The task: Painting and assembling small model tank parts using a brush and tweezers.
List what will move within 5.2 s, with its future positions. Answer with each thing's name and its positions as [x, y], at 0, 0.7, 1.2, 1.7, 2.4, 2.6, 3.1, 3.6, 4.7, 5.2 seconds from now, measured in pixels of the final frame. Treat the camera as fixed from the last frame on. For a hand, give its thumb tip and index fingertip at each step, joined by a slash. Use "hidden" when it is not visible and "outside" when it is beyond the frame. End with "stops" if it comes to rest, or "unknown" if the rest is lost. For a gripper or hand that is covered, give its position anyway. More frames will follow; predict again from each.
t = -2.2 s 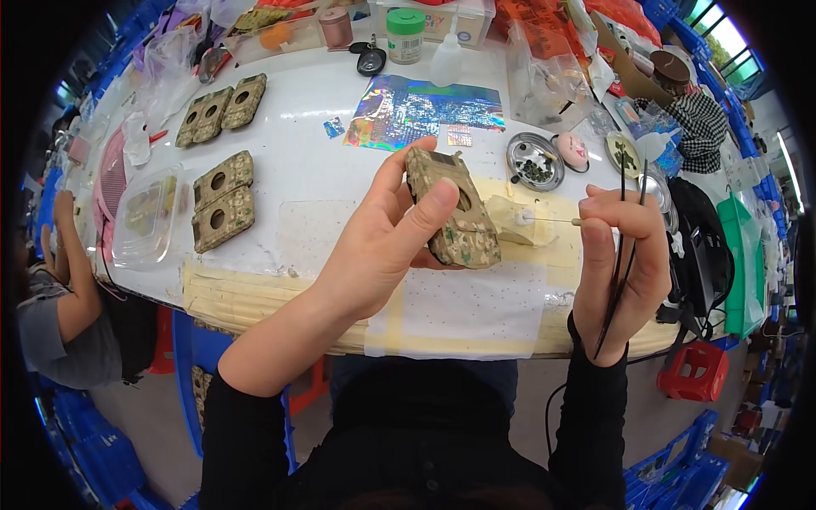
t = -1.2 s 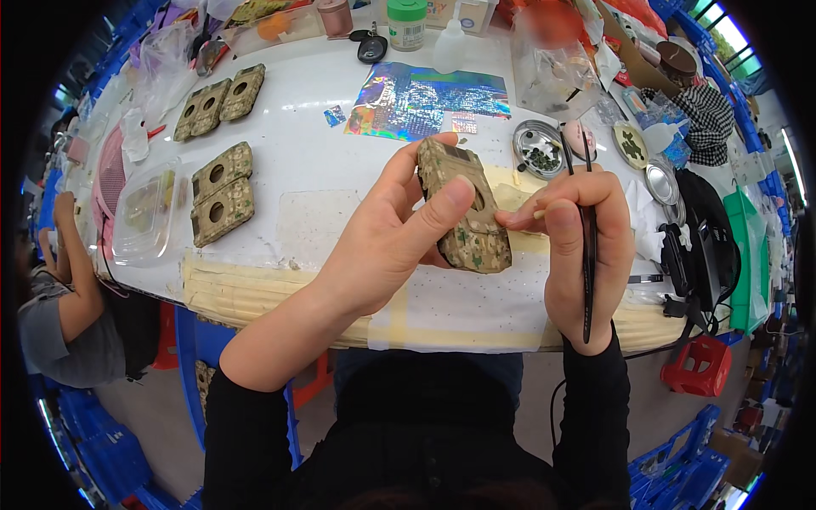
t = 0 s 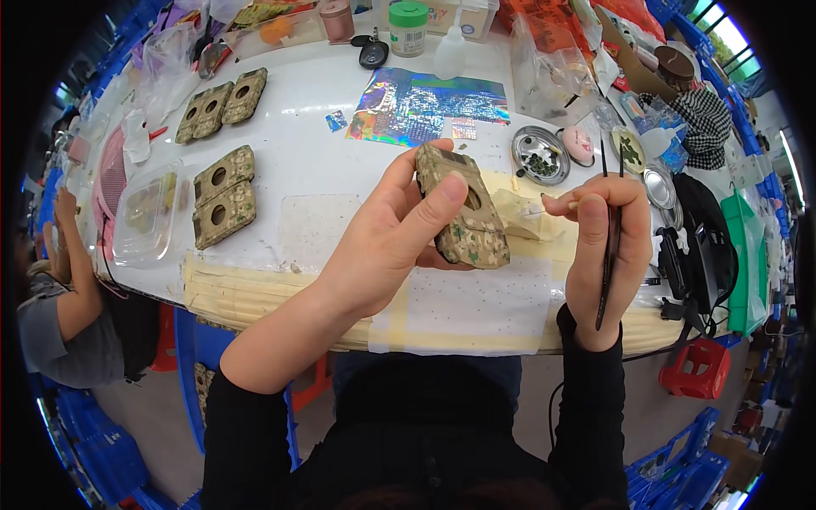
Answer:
camouflage model tank hull: [464, 207] [467, 202] [474, 209] [474, 210] [466, 200] [461, 197] [470, 206] [463, 199] [453, 189] [453, 192]
black tweezers: [612, 233] [626, 251] [601, 244] [597, 243] [591, 236] [572, 233] [610, 241] [582, 230] [594, 272] [585, 256]
thin glue applicator stick: [561, 208] [575, 208] [543, 222] [540, 222] [553, 208] [541, 205] [554, 211] [545, 205] stops
left hand: [451, 171]/[454, 151] [437, 157]/[461, 156] [434, 157]/[476, 162] [437, 159]/[474, 159] [429, 158]/[465, 157] [424, 156]/[461, 154] [434, 161]/[473, 166] [421, 152]/[466, 158] [407, 147]/[456, 153] [409, 150]/[455, 154]
right hand: [579, 193]/[582, 200] [591, 201]/[601, 206] [568, 211]/[564, 207] [558, 211]/[559, 208] [562, 200]/[576, 203] [546, 203]/[559, 202] [569, 203]/[574, 204] [554, 199]/[567, 196] [559, 274]/[554, 259] [561, 253]/[558, 256]

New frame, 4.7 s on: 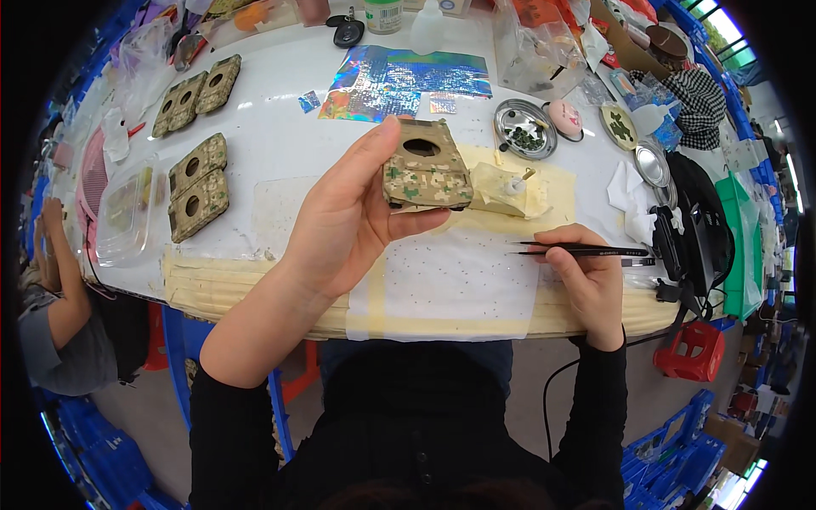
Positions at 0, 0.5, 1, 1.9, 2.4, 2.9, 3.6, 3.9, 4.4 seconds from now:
camouflage model tank hull: [426, 164] [427, 168] [424, 167] [426, 167] [440, 174] [441, 174] [442, 174] [442, 175] [434, 176]
black tweezers: [584, 250] [574, 234] [575, 234] [604, 232] [587, 212] [582, 219] [580, 228] [578, 230] [572, 232]
left hand: [374, 122]/[429, 127] [376, 126]/[428, 128] [373, 124]/[428, 129] [377, 127]/[426, 123] [404, 145]/[414, 122] unknown
right hand: [546, 253]/[540, 237] [547, 231]/[545, 234] [546, 231]/[544, 234] [587, 221]/[578, 226] [545, 198]/[548, 184] [528, 204]/[533, 190] [513, 211]/[526, 200] [511, 212]/[525, 200] [503, 221]/[519, 205]

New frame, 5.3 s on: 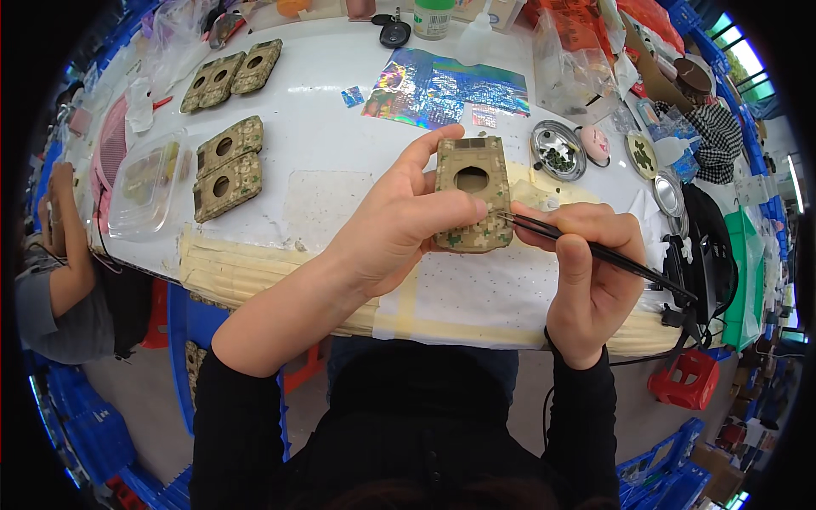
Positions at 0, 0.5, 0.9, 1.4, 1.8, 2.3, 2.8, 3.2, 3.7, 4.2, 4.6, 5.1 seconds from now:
camouflage model tank hull: [473, 191] [474, 191] [469, 187] [464, 185] [471, 200] [479, 215] [477, 215] [472, 206] [451, 166] [442, 154] [448, 158] [449, 159]
black tweezers: [599, 251] [605, 261] [670, 255] [593, 241] [635, 257] [595, 246] [591, 245] [623, 242] [617, 298] [526, 263] [525, 252] [525, 253]
thin glue applicator stick: [563, 207] [563, 207] [563, 207] [560, 205] [590, 212] [544, 218] [539, 217] [582, 204] [551, 205] stops
left hand: [473, 203]/[462, 143] [473, 196]/[455, 137] [450, 155]/[456, 130] [440, 152]/[451, 129] [453, 163]/[469, 137] [466, 174]/[487, 149] [466, 174]/[487, 148] [455, 169]/[473, 143] [418, 136]/[431, 111] [405, 125]/[419, 102] [409, 131]/[423, 105] unknown
right hand: [555, 243]/[566, 228] [536, 246]/[553, 224] [658, 228]/[647, 205] [563, 213]/[573, 204] [599, 214]/[612, 210] [554, 219]/[545, 207] [550, 217]/[543, 208] [601, 197]/[604, 199] [619, 348]/[627, 223] [480, 271]/[476, 253] [483, 254]/[479, 250] unknown

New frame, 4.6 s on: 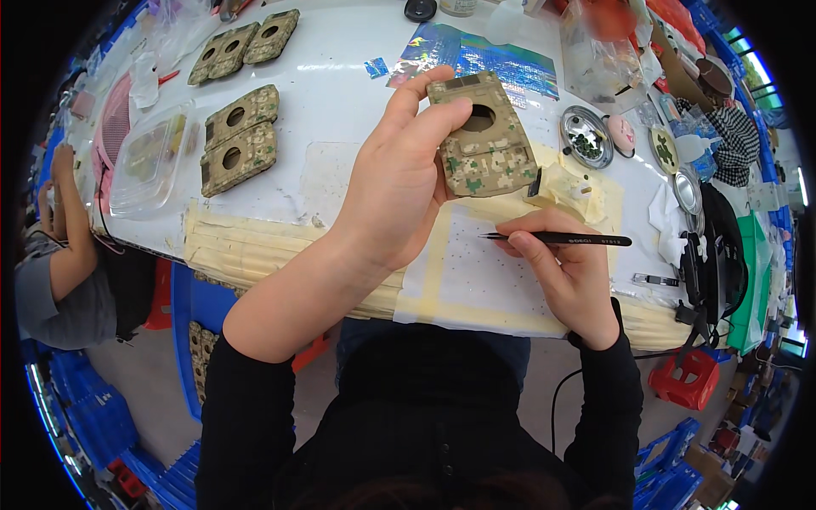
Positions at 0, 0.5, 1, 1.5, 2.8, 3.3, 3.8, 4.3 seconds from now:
camouflage model tank hull: [483, 134] [484, 135] [485, 136] [484, 138] [501, 185] [501, 192] stops
black tweezers: [556, 237] [556, 238] [556, 239] [555, 242] [659, 227] [655, 231] [650, 235] [647, 245]

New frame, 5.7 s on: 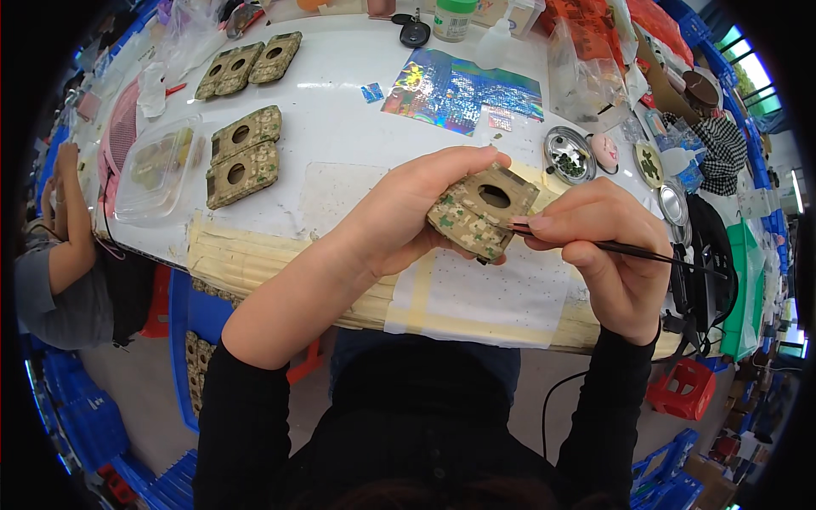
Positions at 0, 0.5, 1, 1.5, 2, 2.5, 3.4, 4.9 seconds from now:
camouflage model tank hull: [485, 210] [483, 210] [482, 209] [480, 208] [456, 174] [420, 140] [358, 53] [343, 37]
black tweezers: [616, 247] [615, 247] [626, 245] [639, 243] [678, 256] [686, 244] [679, 265] [678, 256]

